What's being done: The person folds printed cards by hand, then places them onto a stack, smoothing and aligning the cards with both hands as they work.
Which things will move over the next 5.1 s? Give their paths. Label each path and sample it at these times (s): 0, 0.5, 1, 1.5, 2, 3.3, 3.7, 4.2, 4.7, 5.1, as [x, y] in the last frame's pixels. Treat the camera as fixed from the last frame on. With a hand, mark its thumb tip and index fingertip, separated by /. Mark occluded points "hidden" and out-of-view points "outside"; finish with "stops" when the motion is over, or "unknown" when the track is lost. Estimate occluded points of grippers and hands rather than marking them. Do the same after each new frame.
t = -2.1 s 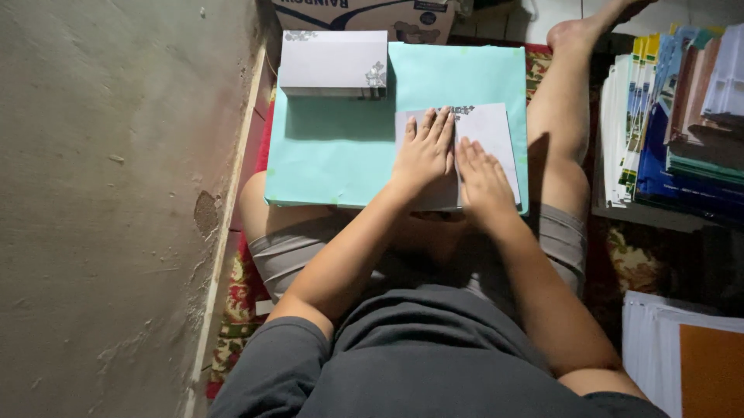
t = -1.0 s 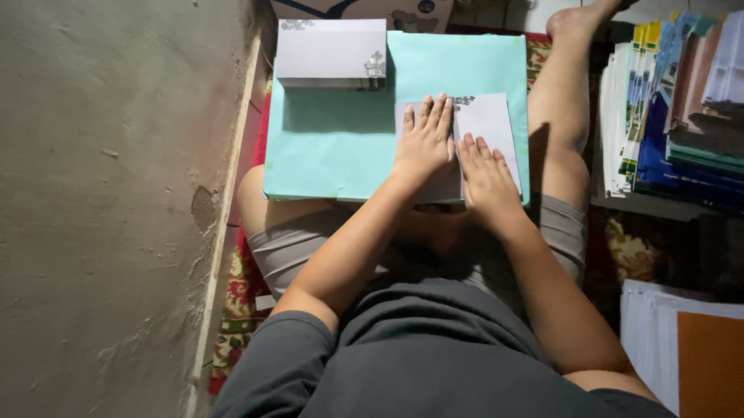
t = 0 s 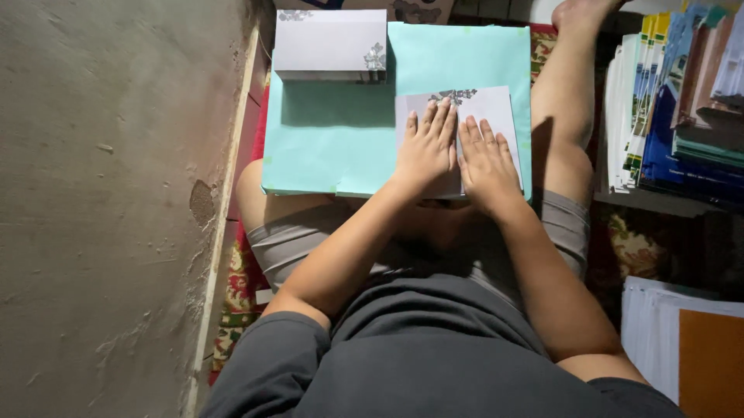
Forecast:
white floral printed card: [429, 145] [430, 145] [430, 145] [431, 145] [429, 144] [348, 161] stops
white floral printed card: [492, 111] [492, 111] [492, 111] [492, 111] [492, 111] [492, 111] [462, 142] [463, 141] [447, 144] [439, 143]
left hand: [451, 146]/[454, 109] [452, 149]/[451, 107] [448, 145]/[444, 104] [448, 144]/[444, 103] [448, 143]/[443, 103] [442, 185]/[438, 142] [469, 163]/[463, 124] [469, 162]/[463, 123] [477, 143]/[461, 122] [440, 143]/[433, 102]
right hand: [461, 160]/[461, 126] [464, 149]/[452, 114] [467, 157]/[450, 121] [469, 179]/[456, 143] [462, 131]/[454, 95] [479, 154]/[474, 138] [484, 152]/[485, 132] [513, 149]/[523, 127] [492, 158]/[478, 145] [458, 162]/[455, 137]

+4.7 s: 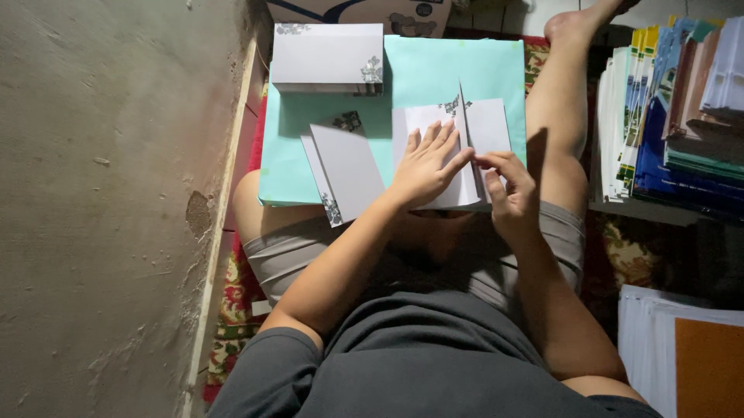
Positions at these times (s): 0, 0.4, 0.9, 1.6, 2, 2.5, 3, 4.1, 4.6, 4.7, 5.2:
white floral printed card: [444, 157] [435, 159] [428, 177] [428, 175] [426, 174] [422, 176] [423, 180] [421, 177] [431, 173] [432, 172] [440, 177]
left hand: [473, 154]/[457, 133] [437, 153]/[430, 113] [452, 165]/[456, 129] [449, 144]/[443, 108] [449, 143]/[441, 109] [447, 143]/[440, 108] [446, 146]/[439, 109] [450, 170]/[443, 133] [453, 140]/[453, 108] [451, 146]/[451, 114] [459, 151]/[455, 118]
right hand: [488, 169]/[475, 156] [455, 172]/[452, 148] [466, 190]/[454, 157] [467, 185]/[458, 147] [462, 161]/[454, 124] [466, 171]/[450, 134] [466, 191]/[452, 152] [459, 153]/[451, 119] [464, 181]/[457, 143] [460, 168]/[454, 133] [466, 194]/[459, 158]

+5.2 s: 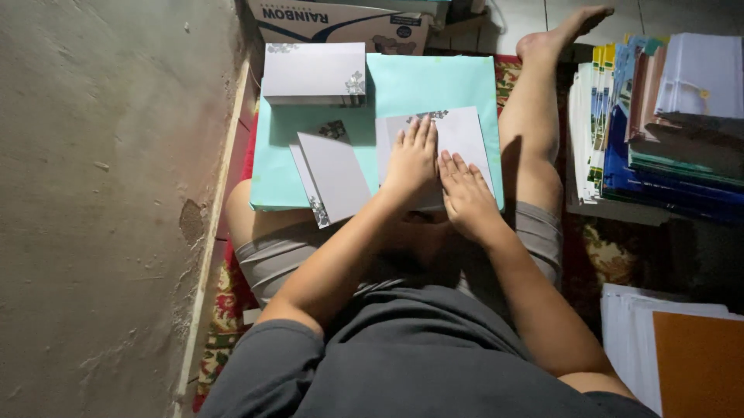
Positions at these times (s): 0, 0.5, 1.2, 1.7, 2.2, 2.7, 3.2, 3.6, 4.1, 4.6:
white floral printed card: [410, 163] [410, 162] [410, 162] [409, 160] [410, 161] [411, 162] [367, 143] [328, 169] stops
white floral printed card: [463, 135] [463, 135] [463, 135] [463, 135] [463, 135] [463, 135] [463, 135] [463, 135] [423, 148] [425, 134]
left hand: [440, 156]/[435, 126] [435, 159]/[436, 129] [435, 181]/[430, 148] [434, 183]/[435, 148] [434, 200]/[444, 172] [437, 215]/[447, 177] [407, 194]/[428, 167] [362, 203]/[373, 186] [448, 172]/[448, 145] [445, 169]/[440, 136]
right hand: [447, 195]/[439, 161] [445, 180]/[439, 147] [446, 181]/[433, 149] [441, 152]/[435, 119] [456, 160]/[454, 127] [457, 159]/[454, 125] [460, 159]/[453, 126] [456, 158]/[451, 128] [455, 160]/[457, 154] [477, 168]/[496, 148]

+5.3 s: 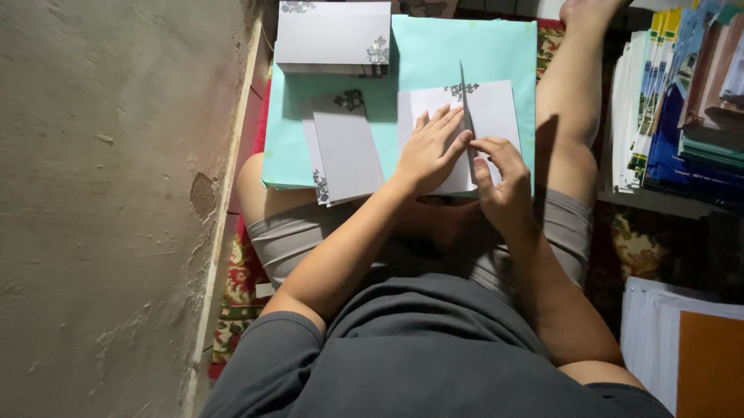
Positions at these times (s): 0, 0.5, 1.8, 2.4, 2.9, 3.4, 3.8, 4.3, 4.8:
white floral printed card: [446, 139] [442, 142] [429, 148] [431, 146] [435, 149] [439, 143] [434, 142] [434, 146] [424, 159]
left hand: [473, 138]/[467, 113] [429, 122]/[419, 80] [459, 126]/[452, 89] [459, 130]/[455, 89] [459, 127]/[461, 87] [455, 122]/[451, 83] [452, 123]/[443, 84] [449, 122]/[441, 82] [457, 125]/[461, 92]
right hand: [476, 156]/[470, 143] [466, 161]/[463, 129] [470, 151]/[460, 116] [473, 165]/[466, 128] [471, 165]/[466, 129] [468, 155]/[459, 121] [472, 164]/[458, 128] [466, 142]/[461, 104] [470, 179]/[463, 139]

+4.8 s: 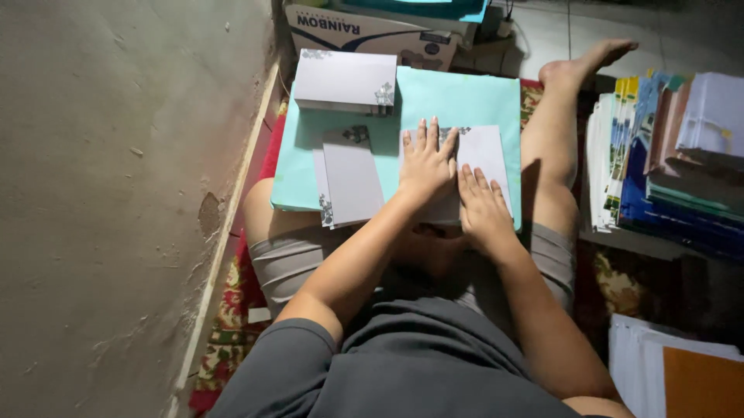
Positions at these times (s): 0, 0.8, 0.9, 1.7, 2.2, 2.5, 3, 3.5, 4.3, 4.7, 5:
white floral printed card: [430, 176] [431, 174] [431, 174] [430, 174] [430, 174] [431, 175] [429, 174] [430, 175] [430, 172] [361, 152] [347, 173]
left hand: [452, 159]/[456, 131] [451, 160]/[445, 125] [453, 160]/[453, 128] [450, 159]/[449, 126] [451, 160]/[451, 127] [451, 162]/[455, 129] [450, 161]/[448, 128] [454, 167]/[459, 133] [448, 228]/[470, 193] [399, 205]/[415, 185] [379, 217]/[389, 196]
right hand: [464, 208]/[458, 172] [464, 203]/[456, 167] [464, 190]/[457, 157] [455, 162]/[452, 131] [459, 181]/[456, 151] [461, 196]/[458, 164] [454, 158]/[452, 129] [466, 211]/[463, 178] [484, 181]/[469, 169] [473, 176]/[470, 169] [472, 178]/[471, 170]

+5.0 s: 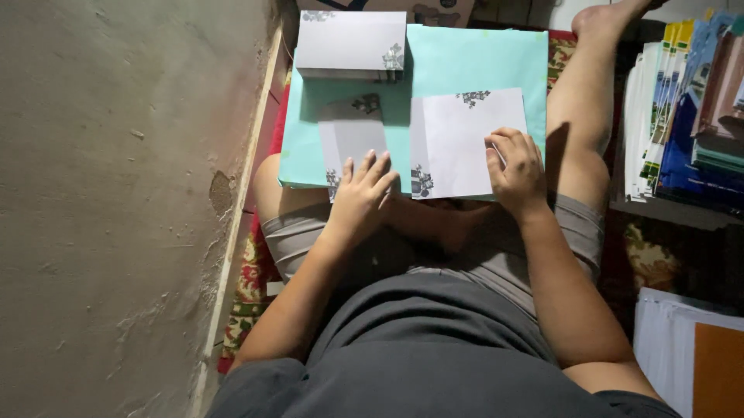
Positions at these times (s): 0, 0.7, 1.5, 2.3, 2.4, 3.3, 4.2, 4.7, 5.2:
white floral printed card: [466, 144] [469, 145] [461, 145] [444, 148] stops
left hand: [389, 195]/[398, 173] [476, 162]/[478, 130] [482, 157]/[476, 135] [472, 150]/[477, 117] [470, 142]/[474, 108] [464, 138]/[464, 102] [466, 138]/[466, 98] [466, 136]/[466, 97] [464, 135]/[456, 96]
right hand: [488, 151]/[487, 142] [491, 152]/[491, 142] [505, 181]/[506, 140] [479, 180]/[471, 146] [480, 183]/[472, 147] [475, 144]/[469, 112] [481, 164]/[468, 127] [483, 173]/[472, 137] [476, 129]/[468, 94]

